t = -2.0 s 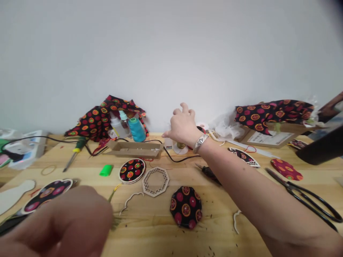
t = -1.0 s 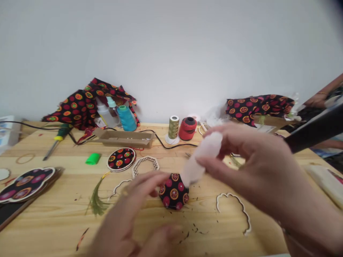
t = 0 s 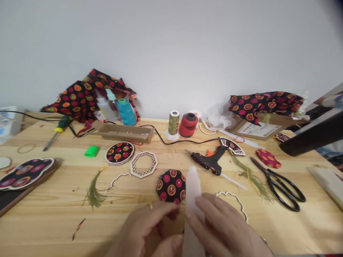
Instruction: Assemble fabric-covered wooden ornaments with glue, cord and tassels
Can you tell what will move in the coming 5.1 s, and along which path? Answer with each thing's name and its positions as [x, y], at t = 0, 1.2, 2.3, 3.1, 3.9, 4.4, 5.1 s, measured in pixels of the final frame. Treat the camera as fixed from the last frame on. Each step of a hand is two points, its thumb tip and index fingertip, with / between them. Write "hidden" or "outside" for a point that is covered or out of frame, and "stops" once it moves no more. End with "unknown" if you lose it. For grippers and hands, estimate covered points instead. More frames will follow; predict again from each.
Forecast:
translucent white glue bottle: [193, 211] [194, 163] [202, 164] [206, 166] [211, 172] [215, 179] [218, 192]
left hand: [176, 232]/[183, 207] [169, 212]/[176, 203] [168, 212]/[175, 203] [168, 213]/[175, 204] [168, 211]/[175, 196] [168, 213]/[176, 198] [169, 210]/[177, 197]
right hand: [206, 222]/[188, 217] [180, 169]/[185, 169] [190, 168]/[195, 171] [193, 170]/[198, 175] [198, 176]/[204, 184] [202, 183]/[207, 187] [204, 197]/[207, 200]

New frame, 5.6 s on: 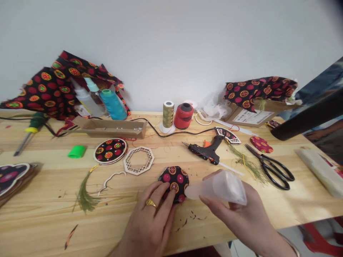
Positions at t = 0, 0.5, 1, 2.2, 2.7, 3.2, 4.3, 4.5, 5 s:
translucent white glue bottle: [219, 188] [218, 195] [220, 193] [209, 198] [224, 184] [201, 171] [187, 170] [182, 177] [188, 170]
left hand: [170, 204]/[177, 190] [173, 203]/[177, 191] [172, 203]/[176, 192] [160, 204]/[168, 183] [155, 205]/[171, 189] [184, 227]/[187, 208] [187, 219]/[186, 210] [187, 219]/[187, 218] [155, 206]/[146, 194]
right hand: [204, 194]/[208, 193] [202, 201]/[204, 197] [203, 200]/[206, 194] [192, 206]/[195, 196] [208, 189]/[211, 184] [185, 180]/[187, 179] [175, 183]/[176, 182] [172, 191]/[175, 190] [175, 182]/[178, 180]

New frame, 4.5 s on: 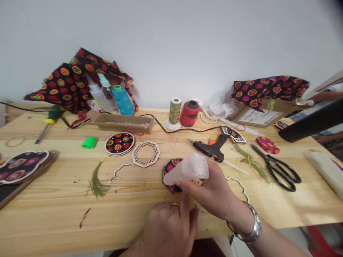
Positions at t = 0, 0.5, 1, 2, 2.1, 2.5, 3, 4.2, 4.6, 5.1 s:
translucent white glue bottle: [188, 169] [194, 163] [188, 154] [190, 155] [186, 156] [187, 155] [189, 154] [190, 154] [198, 149] [205, 149]
left hand: [190, 211]/[190, 210] [161, 195]/[153, 184] [169, 192]/[150, 161] [158, 179]/[147, 152] [158, 179]/[146, 152] [159, 180]/[148, 154] [160, 181]/[150, 154] [162, 181]/[154, 156] stops
right hand: [178, 182]/[181, 181] [181, 174]/[184, 172] [177, 160]/[181, 158] [178, 162]/[183, 161] [176, 164]/[181, 165] [176, 162]/[182, 161] [178, 161]/[183, 160] [180, 161]/[184, 160] [186, 155]/[190, 153] [194, 154]/[198, 154]

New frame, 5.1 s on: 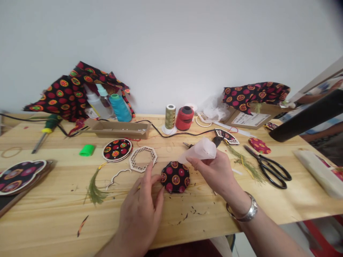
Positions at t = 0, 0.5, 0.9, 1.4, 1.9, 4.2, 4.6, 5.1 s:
translucent white glue bottle: [199, 152] [212, 160] [214, 161] [215, 169] [217, 180] [150, 106] [154, 110] [155, 110]
left hand: [159, 186]/[153, 161] [159, 185]/[152, 161] [160, 186]/[152, 161] [160, 186]/[153, 161] [162, 185]/[153, 161] [152, 101]/[147, 100] [155, 104]/[149, 102] [138, 167]/[140, 157]
right hand: [189, 157]/[193, 157] [201, 165]/[204, 167] [201, 166]/[205, 167] [203, 175]/[206, 175] [204, 186]/[204, 183] [201, 192]/[189, 188] [206, 187]/[200, 171] [206, 185]/[201, 172]

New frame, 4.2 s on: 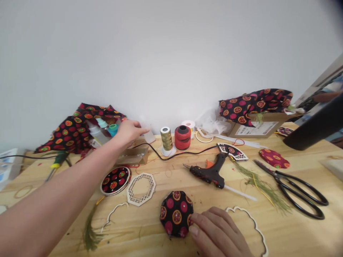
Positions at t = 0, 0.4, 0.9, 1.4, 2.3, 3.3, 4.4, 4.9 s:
octagonal wooden lattice frame: [141, 189] [141, 189] [142, 188] [142, 188] [176, 213] stops
left hand: [148, 125]/[145, 124] [151, 129]/[146, 127] [135, 201]/[139, 188] [135, 203]/[142, 190] [162, 247]/[178, 222] [164, 208]/[165, 211] [160, 213]/[163, 219] [158, 212]/[160, 215]
right hand: [203, 238]/[187, 232] [211, 226]/[200, 208] [209, 225]/[200, 210] [210, 228]/[199, 212] [190, 211]/[189, 217] [190, 195]/[187, 197] [190, 195]/[182, 197] [194, 187]/[189, 188]

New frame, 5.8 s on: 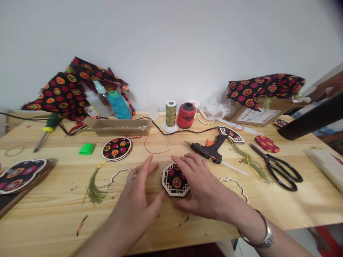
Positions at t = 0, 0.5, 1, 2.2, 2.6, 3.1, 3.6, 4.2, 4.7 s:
black patterned fabric-covered octagon: [176, 180] [176, 180] [179, 162] [185, 150] [185, 151] [185, 152] [185, 157] stops
octagonal wooden lattice frame: [176, 180] [176, 180] [178, 162] [184, 152] [184, 154] [184, 154] [184, 158] stops
left hand: [157, 187]/[151, 157] [155, 182]/[148, 159] [176, 163]/[181, 157] [173, 158]/[182, 148] [173, 159]/[182, 148] [173, 160]/[182, 148] [176, 160]/[182, 146] [178, 161]/[184, 148] [179, 159]/[184, 148]
right hand: [178, 198]/[172, 158] [179, 194]/[172, 157] [178, 175]/[180, 139] [193, 147]/[191, 142] [192, 147]/[192, 145] [192, 147]/[192, 145] [192, 148]/[192, 150] [191, 149]/[191, 151] [189, 148]/[187, 151]

